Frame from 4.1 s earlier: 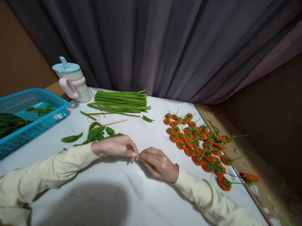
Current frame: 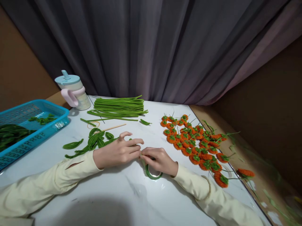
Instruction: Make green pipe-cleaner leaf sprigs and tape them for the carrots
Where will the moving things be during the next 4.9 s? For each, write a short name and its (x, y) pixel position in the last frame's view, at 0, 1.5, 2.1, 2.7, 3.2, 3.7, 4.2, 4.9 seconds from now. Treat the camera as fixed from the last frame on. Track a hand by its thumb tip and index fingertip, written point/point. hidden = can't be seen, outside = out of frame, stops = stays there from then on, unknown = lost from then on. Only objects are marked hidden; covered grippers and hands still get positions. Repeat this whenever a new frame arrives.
green floral tape roll: (153, 171) (152, 172) (151, 172) (152, 172) (152, 172) (152, 172) (152, 172) (152, 149)
left hand: (138, 150)/(137, 155) (138, 168)/(140, 161) (129, 159)/(132, 168) (136, 154)/(130, 162) (136, 157)/(130, 164) (139, 160)/(131, 167) (141, 156)/(132, 167) (141, 139)/(137, 147)
right hand: (142, 156)/(140, 160) (138, 162)/(137, 169) (136, 165)/(135, 170) (135, 160)/(132, 161) (137, 161)/(135, 167) (136, 164)/(135, 167) (140, 162)/(137, 164) (140, 143)/(141, 146)

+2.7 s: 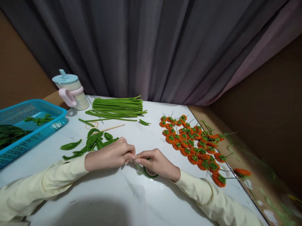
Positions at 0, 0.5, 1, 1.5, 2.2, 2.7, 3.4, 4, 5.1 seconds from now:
green pipe-cleaner leaf sprig: hidden hidden hidden hidden hidden hidden (139, 163) (125, 157) hidden
green floral tape roll: (151, 172) (151, 172) (151, 173) (151, 172) (152, 149) (153, 154) (155, 157) hidden (156, 156)
left hand: (135, 154)/(129, 162) (135, 157)/(129, 165) (138, 160)/(130, 167) (141, 157)/(131, 167) (140, 140)/(136, 147) (140, 154)/(136, 161) (146, 160)/(137, 164) (139, 147)/(134, 155) (144, 122)/(143, 129)
right hand: (135, 160)/(132, 162) (137, 162)/(134, 168) (135, 164)/(134, 168) (139, 163)/(136, 165) (139, 144)/(140, 146) (144, 157)/(144, 158) (146, 164)/(146, 163) (150, 162)/(148, 161) (147, 162)/(147, 161)

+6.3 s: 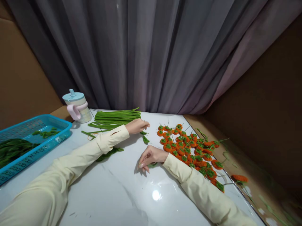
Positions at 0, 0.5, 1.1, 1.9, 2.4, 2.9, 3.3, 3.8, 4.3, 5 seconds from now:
green pipe-cleaner leaf sprig: hidden hidden hidden (111, 142) (114, 142) (133, 150) (125, 159) (126, 158) (131, 163) (132, 150)
left hand: (147, 126)/(148, 129) (142, 162)/(136, 168) (108, 137)/(104, 145) (113, 142)/(111, 142) (117, 144)/(116, 139) (135, 149)/(132, 147) (136, 153)/(132, 152) (135, 151)/(136, 152) (142, 157)/(138, 155) (141, 154)/(140, 151)
right hand: (141, 167)/(140, 168) (140, 165)/(139, 166) (141, 165)/(136, 165) (140, 164)/(135, 165) (140, 164)/(138, 166) (141, 165)/(138, 166) (141, 164)/(138, 166) (142, 164)/(139, 165) (142, 164)/(139, 163) (140, 160)/(137, 160)

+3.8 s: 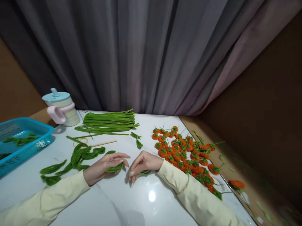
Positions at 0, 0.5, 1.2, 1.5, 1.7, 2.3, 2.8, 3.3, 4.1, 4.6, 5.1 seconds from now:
green floral tape roll: (145, 172) (147, 173) (146, 171) (144, 170) (144, 167) (141, 169) stops
green pipe-cleaner leaf sprig: (115, 168) (120, 174) (122, 159) (127, 167) (118, 158) (121, 160) (123, 161) stops
left hand: (126, 160)/(128, 159) (133, 167)/(129, 164) (132, 164)/(131, 159) (130, 170)/(130, 170) (121, 162)/(124, 159) (119, 159)/(123, 162) (118, 161)/(125, 161) (116, 161)/(126, 161) (121, 161)/(125, 163) (116, 160)/(125, 162) (115, 162)/(125, 162)
right hand: (133, 176)/(129, 176) (133, 176)/(130, 173) (131, 171)/(128, 170) (130, 169)/(128, 168) (128, 165)/(127, 169) (126, 159)/(127, 158) (126, 160)/(130, 156) (125, 162)/(129, 160) (126, 162)/(128, 157) (125, 162)/(128, 160) (126, 161)/(127, 162)

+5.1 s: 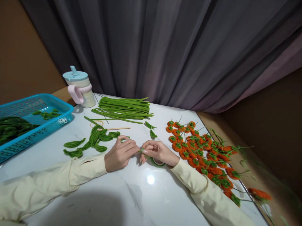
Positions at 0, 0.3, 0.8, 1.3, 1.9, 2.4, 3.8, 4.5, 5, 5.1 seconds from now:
green floral tape roll: (158, 161) (158, 161) (159, 161) (160, 161) (160, 163) hidden (152, 158) (154, 157) stops
left hand: (132, 149)/(141, 150) (133, 150)/(141, 151) (135, 154)/(143, 153) (136, 158)/(142, 155) (141, 153)/(142, 154) (141, 157)/(141, 158) (141, 154)/(140, 153) (135, 151)/(140, 155) (133, 151)/(141, 154) (132, 150)/(141, 153)
right hand: (144, 151)/(144, 152) (144, 151)/(144, 152) (145, 156)/(145, 154) (144, 154)/(145, 155) (145, 156)/(145, 157) (144, 160)/(142, 159) (143, 153)/(140, 156) (142, 153)/(142, 157) (143, 153)/(141, 152) (143, 153)/(141, 149)

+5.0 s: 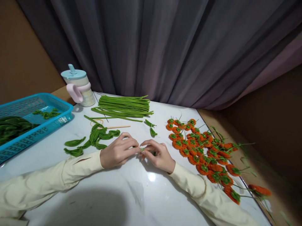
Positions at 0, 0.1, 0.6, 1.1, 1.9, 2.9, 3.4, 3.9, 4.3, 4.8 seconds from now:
green floral tape roll: (154, 153) (155, 154) (155, 154) (159, 160) (158, 161) (163, 152) (158, 154) (153, 156) (161, 153) (161, 153)
green pipe-cleaner leaf sprig: (141, 150) (141, 149) (141, 150) (141, 149) (140, 149) (132, 157) (140, 151) (135, 154) (126, 161) (129, 155)
left hand: (132, 149)/(141, 152) (132, 147)/(141, 151) (132, 148)/(141, 150) (132, 146)/(142, 149) (134, 145)/(140, 149) (137, 156)/(138, 157) (141, 153)/(142, 150) (139, 153)/(139, 158) (135, 158)/(136, 160) (136, 149)/(128, 157)
right hand: (143, 150)/(141, 149) (143, 150)/(141, 147) (141, 151)/(144, 151) (145, 151)/(144, 151) (142, 149)/(143, 150) (145, 158)/(140, 160) (141, 150)/(143, 157) (139, 156)/(140, 162) (143, 160)/(140, 163) (141, 161)/(137, 162)

